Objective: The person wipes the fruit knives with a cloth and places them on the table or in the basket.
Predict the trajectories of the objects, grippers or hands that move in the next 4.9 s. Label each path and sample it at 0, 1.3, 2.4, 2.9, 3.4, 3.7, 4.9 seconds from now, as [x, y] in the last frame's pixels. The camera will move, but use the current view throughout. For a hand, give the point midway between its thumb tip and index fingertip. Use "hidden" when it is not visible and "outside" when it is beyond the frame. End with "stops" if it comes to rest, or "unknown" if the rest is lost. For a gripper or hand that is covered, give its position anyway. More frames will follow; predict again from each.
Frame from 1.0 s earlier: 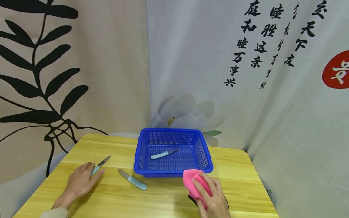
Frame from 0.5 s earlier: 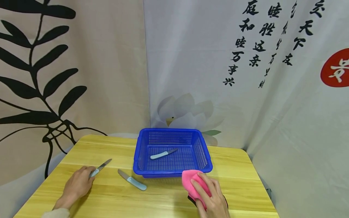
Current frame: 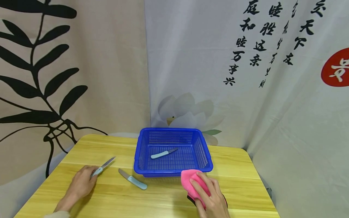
pink cloth: [194, 185] [186, 177] [187, 173] [196, 168] [192, 168] [183, 172] [192, 169]
fruit knife with light blue handle: [101, 169] [152, 168] [165, 174] [162, 172] [160, 171] [163, 173] [163, 173]
left hand: [95, 171] [146, 170] [161, 173] [157, 172] [154, 173] [157, 172] [157, 174]
right hand: [191, 189] [180, 179] [180, 175] [189, 170] [186, 171] [177, 176] [185, 172]

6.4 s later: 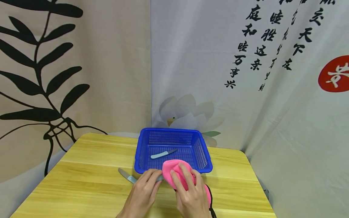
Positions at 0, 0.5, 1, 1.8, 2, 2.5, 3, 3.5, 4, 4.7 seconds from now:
pink cloth: [181, 175] [188, 171] [195, 168] [187, 170] [180, 173] [185, 171] [192, 168] [197, 166] [180, 175] [189, 170]
right hand: [173, 178] [181, 174] [188, 170] [181, 173] [174, 176] [178, 173] [186, 170] [191, 169] [175, 179] [182, 173]

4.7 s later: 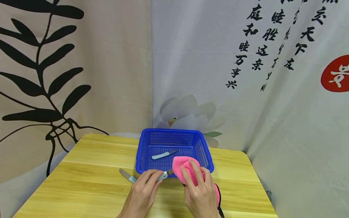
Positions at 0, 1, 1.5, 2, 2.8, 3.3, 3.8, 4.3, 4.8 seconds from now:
pink cloth: [190, 171] [189, 173] [184, 174] [193, 169] [198, 168] [186, 174] [193, 169] [202, 166] [199, 169]
right hand: [183, 174] [182, 176] [178, 176] [186, 171] [192, 170] [178, 176] [187, 171] [195, 169] [194, 171]

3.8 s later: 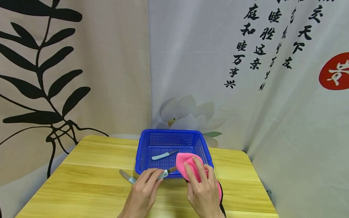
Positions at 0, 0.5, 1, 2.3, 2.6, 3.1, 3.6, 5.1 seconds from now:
pink cloth: [192, 168] [201, 166] [198, 169] [189, 169] [197, 163] [190, 171] [186, 173] [186, 174]
fruit knife with light blue handle: [166, 173] [161, 170] [168, 173] [171, 183] [171, 184] [169, 179] [168, 184] [169, 183]
left hand: [160, 174] [157, 172] [164, 176] [167, 183] [166, 185] [166, 179] [167, 181] [167, 181]
right hand: [186, 171] [194, 168] [193, 171] [183, 173] [192, 166] [184, 176] [181, 178] [181, 177]

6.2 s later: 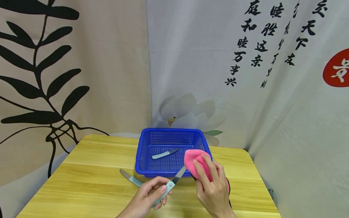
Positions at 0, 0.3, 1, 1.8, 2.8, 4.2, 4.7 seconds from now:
pink cloth: [200, 165] [200, 167] [188, 172] [195, 165] [188, 172] [200, 162] [204, 166]
fruit knife with light blue handle: [171, 185] [168, 177] [172, 183] [172, 185] [168, 177] [171, 187] [162, 179]
left hand: [166, 186] [164, 179] [168, 182] [167, 185] [164, 178] [167, 187] [158, 180]
right hand: [194, 168] [194, 171] [183, 175] [190, 169] [183, 176] [195, 165] [198, 168]

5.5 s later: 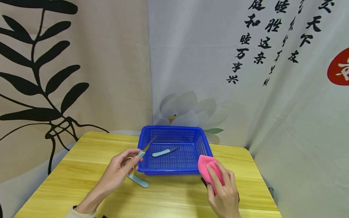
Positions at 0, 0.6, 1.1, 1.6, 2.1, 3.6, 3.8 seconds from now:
pink cloth: [212, 171] [217, 176] [217, 177] [215, 176] stops
fruit knife with light blue handle: [142, 154] [160, 144] [166, 158] stops
left hand: [138, 155] [156, 146] [161, 142] [154, 144] [132, 153] [142, 186] [138, 188]
right hand: [206, 173] [212, 178] [212, 179] [210, 178] stops

